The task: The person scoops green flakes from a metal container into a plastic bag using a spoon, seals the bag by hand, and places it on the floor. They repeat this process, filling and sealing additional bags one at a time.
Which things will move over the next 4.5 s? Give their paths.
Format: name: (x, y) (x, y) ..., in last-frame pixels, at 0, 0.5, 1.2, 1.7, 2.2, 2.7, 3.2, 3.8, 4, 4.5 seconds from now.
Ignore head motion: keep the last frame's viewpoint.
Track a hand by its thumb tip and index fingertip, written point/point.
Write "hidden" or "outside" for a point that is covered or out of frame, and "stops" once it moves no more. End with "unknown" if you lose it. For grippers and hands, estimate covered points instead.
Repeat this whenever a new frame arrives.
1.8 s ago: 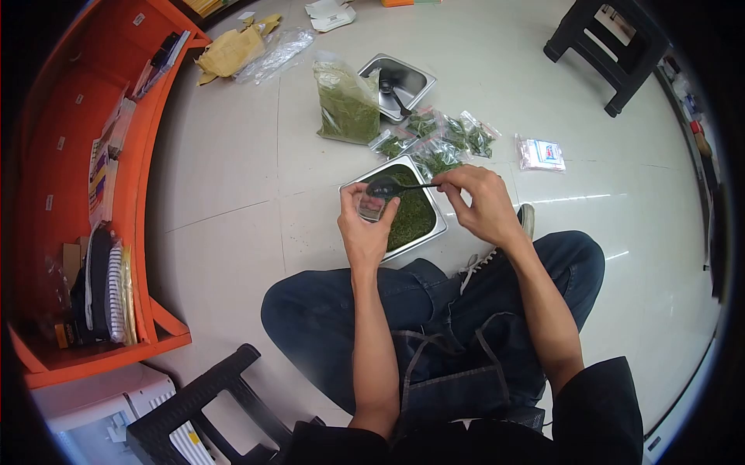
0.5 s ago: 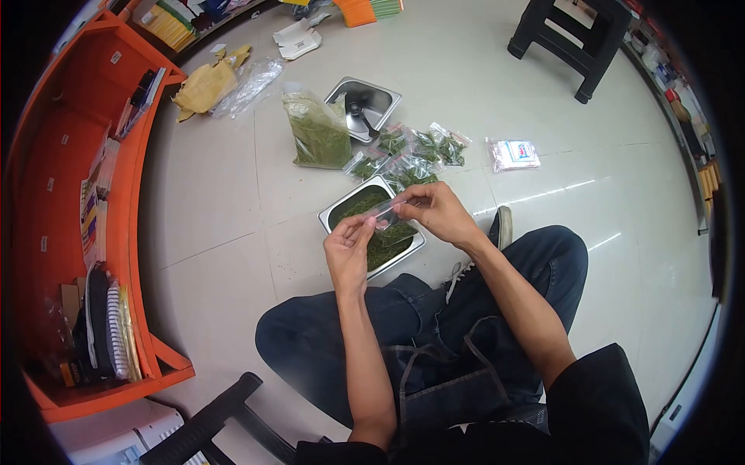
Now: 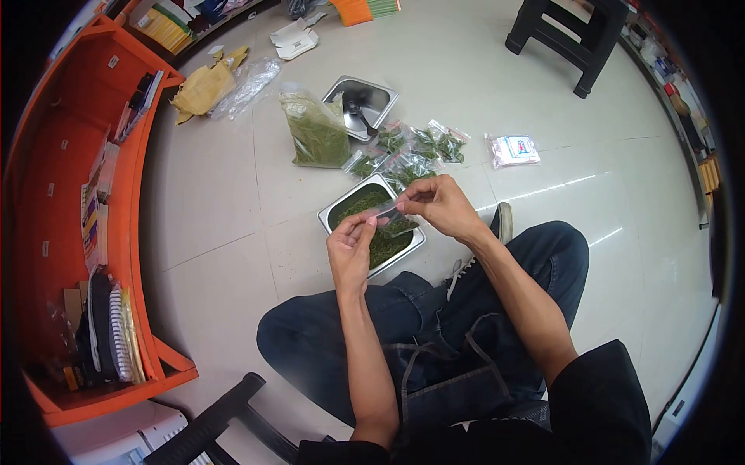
small clear zip bag: (392, 220) (403, 216) (410, 208) (400, 213) (368, 237) (362, 226) (436, 147) (459, 142) stops
left hand: (374, 219)/(374, 213) (378, 221)/(377, 214) (386, 220)/(385, 218) (379, 222)/(377, 221) (379, 228)/(377, 221) (375, 215)/(374, 212) (315, 215)/(324, 203) (283, 233)/(299, 222) (292, 229)/(307, 222) (303, 224)/(317, 222)
right hand: (402, 209)/(400, 206) (399, 209)/(398, 206) (394, 219)/(392, 214) (397, 209)/(396, 207) (395, 220)/(394, 216) (401, 208)/(400, 202) (451, 149)/(450, 139) (481, 117)/(481, 108) (487, 156)/(495, 128) (504, 139)/(504, 136)

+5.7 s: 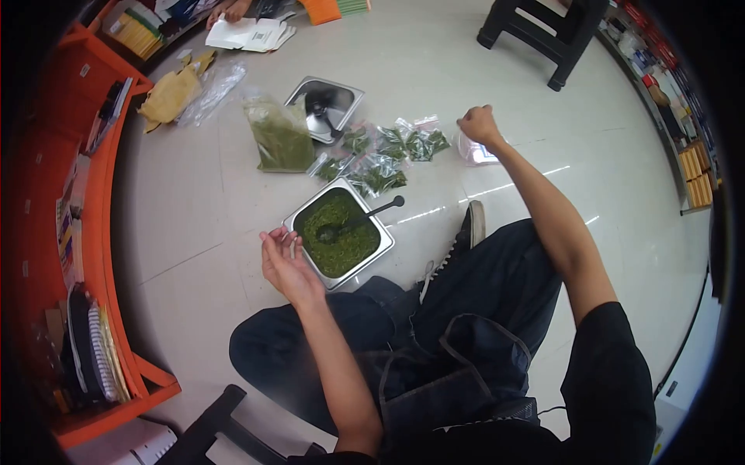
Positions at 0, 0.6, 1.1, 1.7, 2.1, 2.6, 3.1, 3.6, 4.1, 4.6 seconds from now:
small clear zip bag: (470, 142) (359, 208) (337, 208) (330, 223) (323, 221) (323, 222) (340, 230) (360, 218) (348, 227) (354, 226)
left hand: (261, 237)/(278, 232) (344, 219)/(354, 206) (332, 222)/(333, 217) (341, 225)/(332, 219) (346, 225)/(336, 220) (345, 228)/(338, 222) (351, 228)/(352, 222) (366, 227)/(376, 241) (355, 231)/(366, 250) (359, 234)/(369, 250)
right hand: (461, 122)/(467, 117) (371, 185)/(369, 177) (354, 236)/(345, 215) (354, 231)/(348, 220) (356, 232)/(351, 226) (360, 235)/(356, 229) (370, 233)/(359, 220) (369, 213)/(371, 194) (365, 234)/(351, 222) (372, 227)/(365, 216)

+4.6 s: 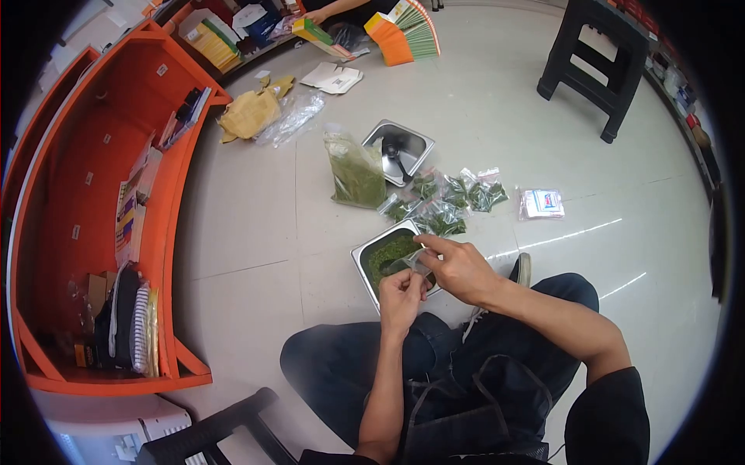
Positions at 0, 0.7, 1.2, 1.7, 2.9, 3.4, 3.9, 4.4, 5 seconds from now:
small clear zip bag: (417, 265) (424, 269) (427, 266) (382, 271) (311, 299) (311, 299) (312, 299) (311, 298) (318, 290)
left hand: (419, 273)/(426, 288) (428, 281)/(416, 249) (428, 288)/(418, 262) (390, 261)/(378, 262) (324, 273)/(319, 275) (318, 281)/(312, 281) (322, 280)/(318, 280) (320, 276)/(315, 276) (323, 275)/(312, 277)
right hand: (432, 268)/(428, 258) (430, 281)/(419, 278) (433, 294)/(423, 286) (430, 262)/(420, 253) unknown

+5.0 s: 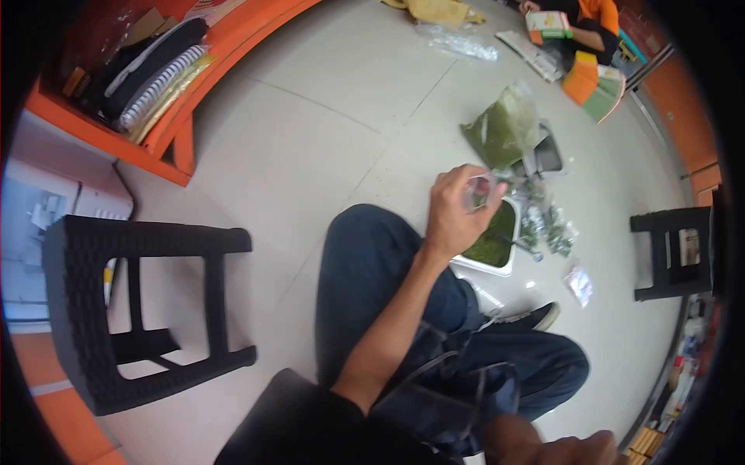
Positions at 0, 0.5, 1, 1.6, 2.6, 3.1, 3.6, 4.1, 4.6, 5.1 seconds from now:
black plastic spoon: (512, 243) (512, 243) (512, 243) (511, 233) (505, 223) (504, 222) (512, 226) (519, 224) (517, 237) (502, 251)
small clear zip bag: (477, 193) (479, 195) (480, 194) (457, 198) (464, 212) (471, 210) (471, 210) (471, 211) (476, 211) (478, 209)
left hand: (498, 188)/(487, 178) (500, 191)/(488, 182) (501, 191)/(489, 182) (481, 196)/(470, 199) (489, 212)/(471, 207) (498, 212)/(482, 212) (496, 210)/(483, 214) (494, 210)/(482, 215) stops

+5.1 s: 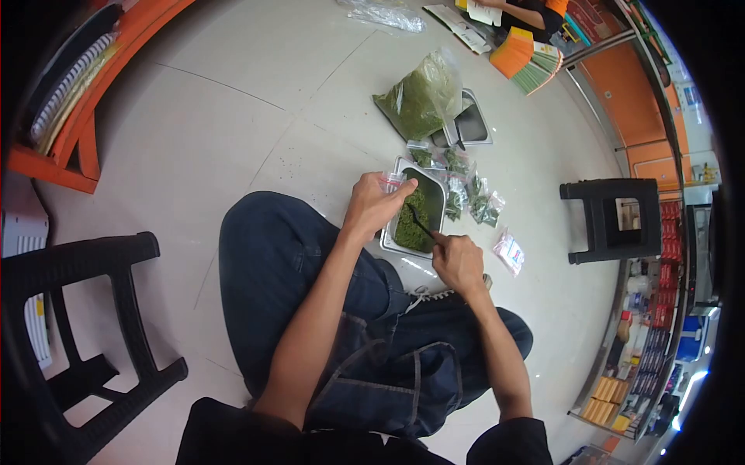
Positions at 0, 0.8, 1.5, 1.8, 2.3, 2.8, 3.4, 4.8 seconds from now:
black plastic spoon: (424, 227) (432, 222) (432, 215) (431, 217) (431, 218) (431, 215) (432, 214) (449, 215)
small clear zip bag: (392, 184) (380, 184) (377, 184) (376, 184) (376, 184) (377, 186) (377, 185) (414, 205)
left hand: (414, 185)/(399, 195) (405, 180)/(393, 189) (400, 179)/(389, 187) (401, 179)/(388, 187) (400, 179)/(387, 189) (401, 179)/(387, 189) (400, 182)/(384, 187) (411, 214)/(423, 194)
right hand: (439, 248)/(435, 236) (449, 232)/(445, 241) (448, 228)/(446, 240) (447, 229)/(445, 239) (445, 229)/(444, 241) (446, 227)/(444, 239) (447, 226)/(446, 236) (468, 231)/(467, 230)

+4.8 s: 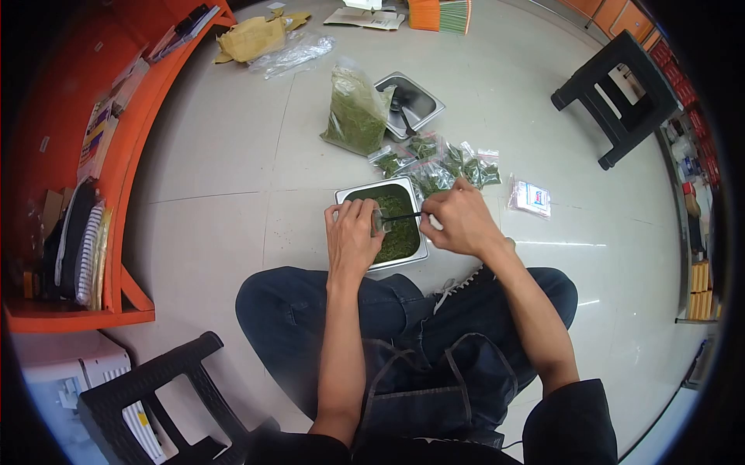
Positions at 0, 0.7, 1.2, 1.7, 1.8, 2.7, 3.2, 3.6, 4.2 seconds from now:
black plastic spoon: (402, 216) (433, 207) (415, 219) (488, 220) stops
small clear zip bag: (375, 222) (363, 218) (338, 214) (389, 211) (393, 211) (389, 212) (392, 216) stops
left hand: (378, 230)/(376, 209) (382, 219)/(369, 210) (363, 200)/(349, 200) (364, 200)/(375, 199) (370, 201)/(376, 198) (368, 203)/(367, 200) (378, 209)/(379, 208) (384, 211)/(385, 210) (390, 215)/(389, 215)
right hand: (433, 219)/(434, 217) (450, 216)/(452, 204) (415, 214)/(418, 201) (409, 207)/(409, 206) (417, 200)/(417, 200) (410, 207)/(413, 204) (409, 209)/(413, 203) (412, 217)/(413, 214) (406, 224)/(410, 214)

